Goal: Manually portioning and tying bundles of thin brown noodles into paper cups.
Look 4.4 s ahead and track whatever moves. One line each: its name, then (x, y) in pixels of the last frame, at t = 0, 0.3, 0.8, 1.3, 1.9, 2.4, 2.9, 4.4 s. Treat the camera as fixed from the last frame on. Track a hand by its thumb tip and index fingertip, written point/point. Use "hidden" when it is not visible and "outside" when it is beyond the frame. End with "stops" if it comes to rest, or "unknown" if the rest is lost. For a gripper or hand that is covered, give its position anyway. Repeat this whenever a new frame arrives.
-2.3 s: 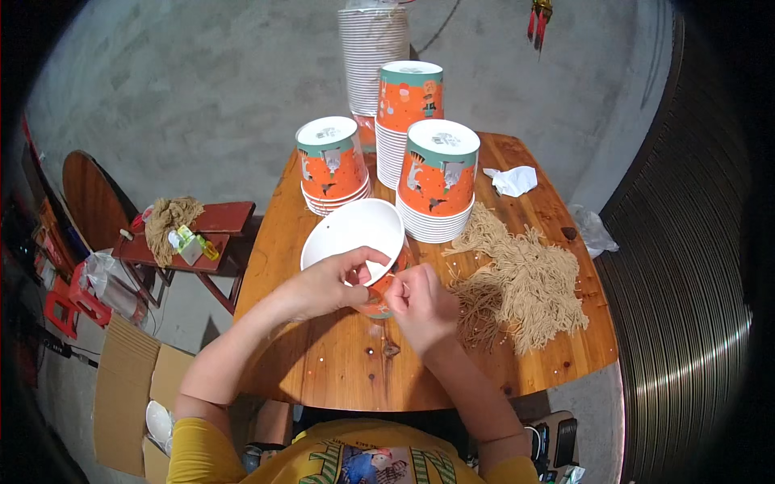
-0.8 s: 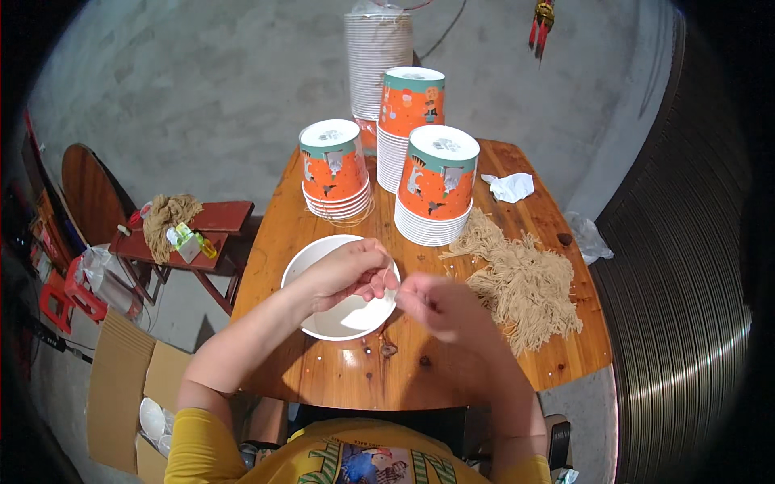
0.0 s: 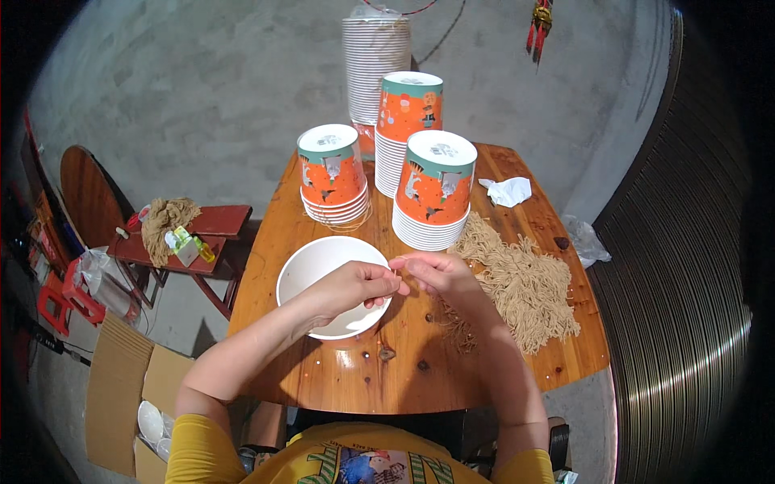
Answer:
left hand: (397, 284)/(403, 296) (392, 279)/(395, 292) (389, 288)/(396, 276) (387, 281)/(395, 258) (382, 283)/(384, 266) (378, 282)/(373, 276) (384, 283)/(380, 259) (384, 288)/(387, 260)
right hand: (407, 266)/(392, 266) (403, 281)/(405, 276) (410, 272)/(405, 280) (395, 284)/(402, 273) (391, 282)/(398, 278) (389, 282)/(398, 277) (392, 278)/(396, 278) (398, 284)/(399, 279)

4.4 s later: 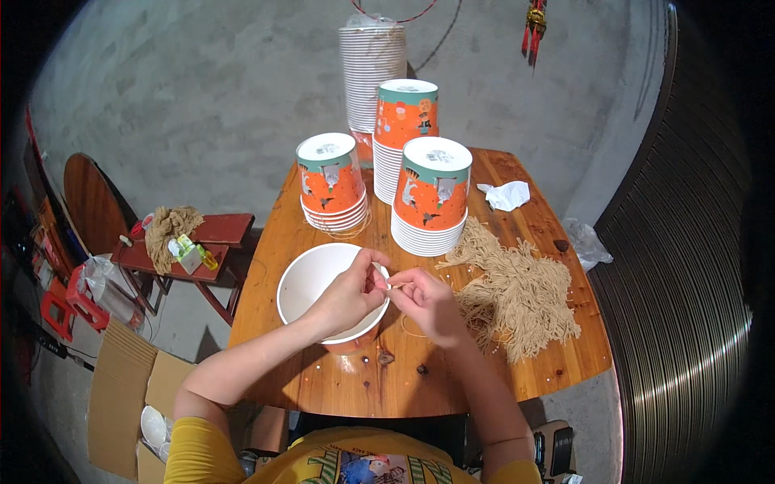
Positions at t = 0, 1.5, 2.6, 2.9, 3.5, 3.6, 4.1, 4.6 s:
orange and teal paper cup: (333, 295) (365, 285) (369, 279) (339, 274) stops
thin brown string: (394, 287) (351, 302) (357, 283) (360, 247) (371, 263) (370, 264) (358, 264) (384, 288)
left hand: (382, 293)/(386, 265) (348, 318)/(346, 316) (324, 323)/(337, 313) (284, 261)/(292, 260) (394, 322)/(402, 320) (396, 324)/(400, 317) (388, 322)/(378, 320) (377, 301)/(362, 286)
right hand: (396, 289)/(397, 284) (363, 300)/(364, 296) (388, 260)/(384, 259) (454, 237)/(440, 231) (435, 255)/(429, 244) (431, 261)/(426, 251) (422, 289)/(417, 276) (415, 286)/(412, 286)

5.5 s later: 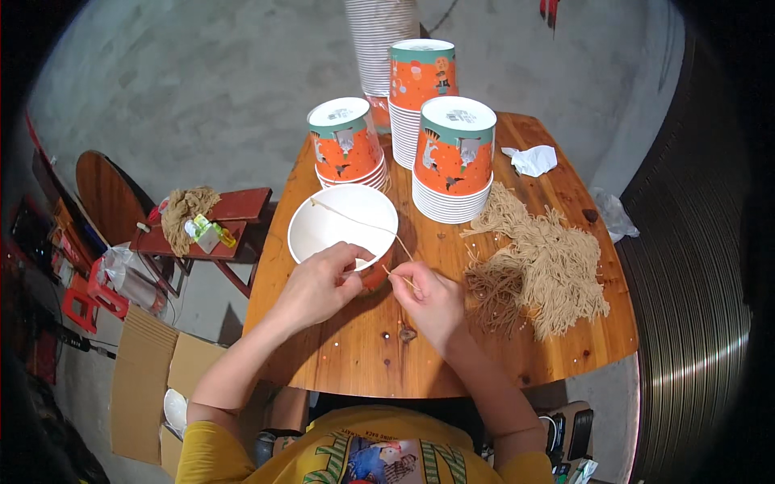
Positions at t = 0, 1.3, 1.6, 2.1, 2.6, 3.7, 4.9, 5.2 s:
orange and teal paper cup: (345, 237) (349, 238) (349, 238) (348, 238) (350, 249) stops
thin brown string: (377, 227) (373, 231) (373, 230) (389, 234) (377, 247) (371, 257) (384, 260) (385, 261)
left hand: (355, 277)/(364, 259) (373, 261)/(374, 266) (374, 261)/(375, 263) (369, 237)/(368, 238) (394, 264)/(402, 256) (389, 269)/(394, 259) (385, 275)/(382, 271) (383, 274)/(382, 270)
right hand: (394, 279)/(400, 273) (389, 270)/(395, 262) (388, 268)/(394, 262) (401, 276)/(406, 268) (383, 247)/(387, 241) (389, 280)/(394, 274) (389, 273)/(402, 270) (390, 273)/(403, 270)

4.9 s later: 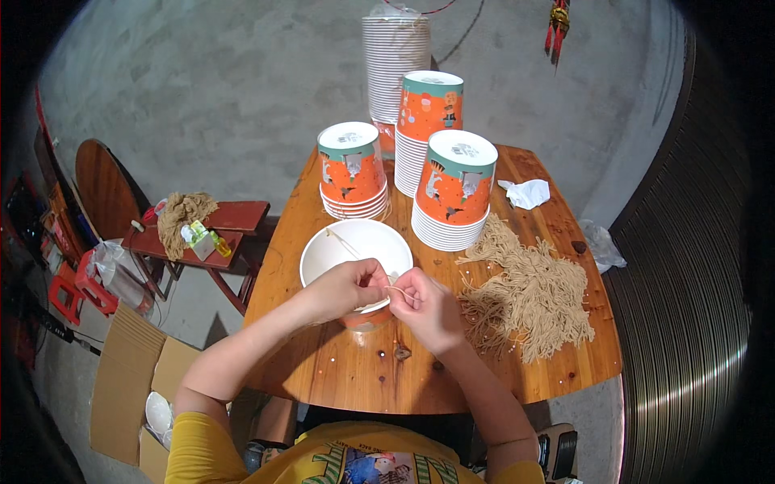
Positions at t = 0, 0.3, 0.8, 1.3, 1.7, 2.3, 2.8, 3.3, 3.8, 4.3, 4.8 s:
orange and teal paper cup: (356, 270) (356, 270) (356, 270) (356, 270) (356, 270) (356, 270) (356, 270) (357, 271) (352, 269) (384, 282) (388, 280)
thin brown string: (385, 282) (386, 283) (391, 283) (392, 282) (392, 284) (384, 273) (393, 285) (395, 289) (385, 267) (400, 258) (386, 285)
left hand: (385, 296)/(382, 292) (384, 295)/(382, 291) (389, 295)/(389, 271) (387, 291)/(389, 266) (389, 291)/(389, 269) (395, 298)/(396, 278) (388, 291)/(385, 291) (388, 289)/(381, 291) (379, 308)/(368, 300) (362, 311)/(358, 310) (368, 321)/(365, 318)
right hand: (390, 294)/(401, 291) (390, 294)/(402, 292) (395, 290)/(402, 286) (400, 286)/(402, 278) (403, 289)/(405, 286) (401, 290)/(402, 282) (407, 288)/(408, 283) (398, 294)/(406, 291) (419, 301)/(418, 291) (385, 294)/(382, 289) (399, 270)/(402, 270)

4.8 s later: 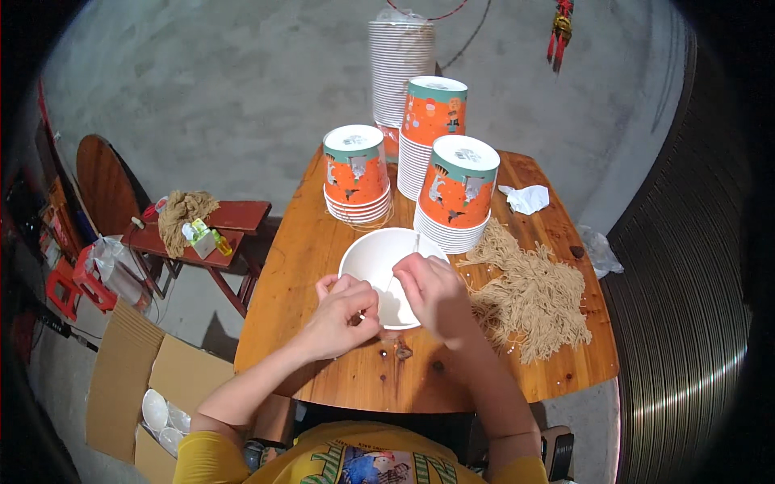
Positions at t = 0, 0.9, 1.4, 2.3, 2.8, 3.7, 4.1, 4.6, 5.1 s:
orange and teal paper cup: (392, 280) (343, 120) (351, 154) (356, 160) stops
orange and teal paper cup: (459, 181) (459, 181) (459, 181) (458, 166) (497, 132) (395, 263) stops
thin brown string: (390, 284) (355, 200) hidden hidden hidden hidden hidden hidden hidden
thin brown string: hidden hidden hidden hidden hidden (511, 301) (448, 311) (403, 341) (431, 315)
left hand: (372, 320)/(369, 317) (268, 217)/(282, 207) (298, 258)/(311, 257) (360, 284)/(370, 283) (426, 256)/(413, 204) (394, 306)/(414, 286) (445, 313)/(444, 276) (395, 344)/(387, 347) (397, 305)/(399, 294)
right hand: (403, 270)/(406, 270) (389, 150)/(389, 158) (376, 202)/(384, 194) (456, 147)/(465, 139) (558, 155)/(562, 135) (515, 297)/(516, 296) (469, 295)/(469, 291) (416, 344)/(416, 338) (425, 318)/(432, 321)

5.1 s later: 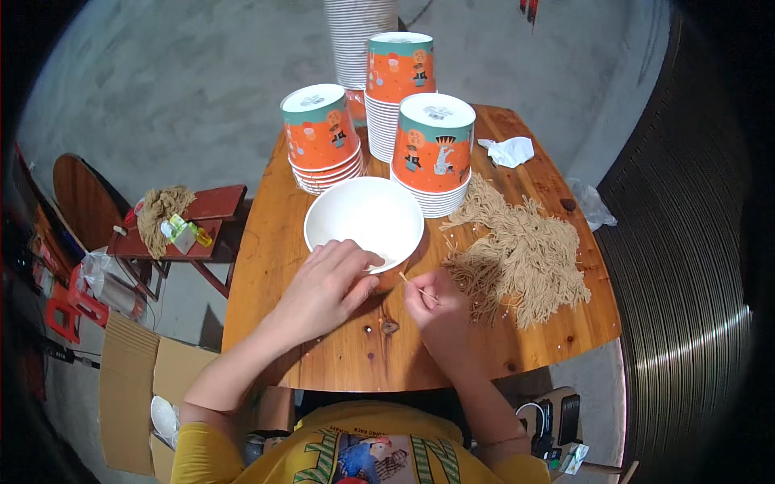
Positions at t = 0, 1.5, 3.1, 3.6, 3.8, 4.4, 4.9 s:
orange and teal paper cup: (363, 229) (363, 231) (356, 244) (357, 246) (355, 247) (352, 257) (349, 256)
thin brown string: (413, 286) (395, 275) (387, 263) (396, 245) (390, 244) (404, 266) (409, 278)
left hand: (372, 279)/(373, 266) (376, 279)/(386, 259) (385, 233)/(382, 240) (394, 243)/(395, 248) (394, 256)/(389, 241) (399, 257)/(402, 258) (407, 267)/(408, 278)
right hand: (407, 289)/(415, 291) (400, 279)/(405, 283) (398, 307)/(405, 301) (397, 266)/(405, 263) (399, 258)/(403, 262) (412, 242)/(411, 238) (418, 225)/(411, 225)

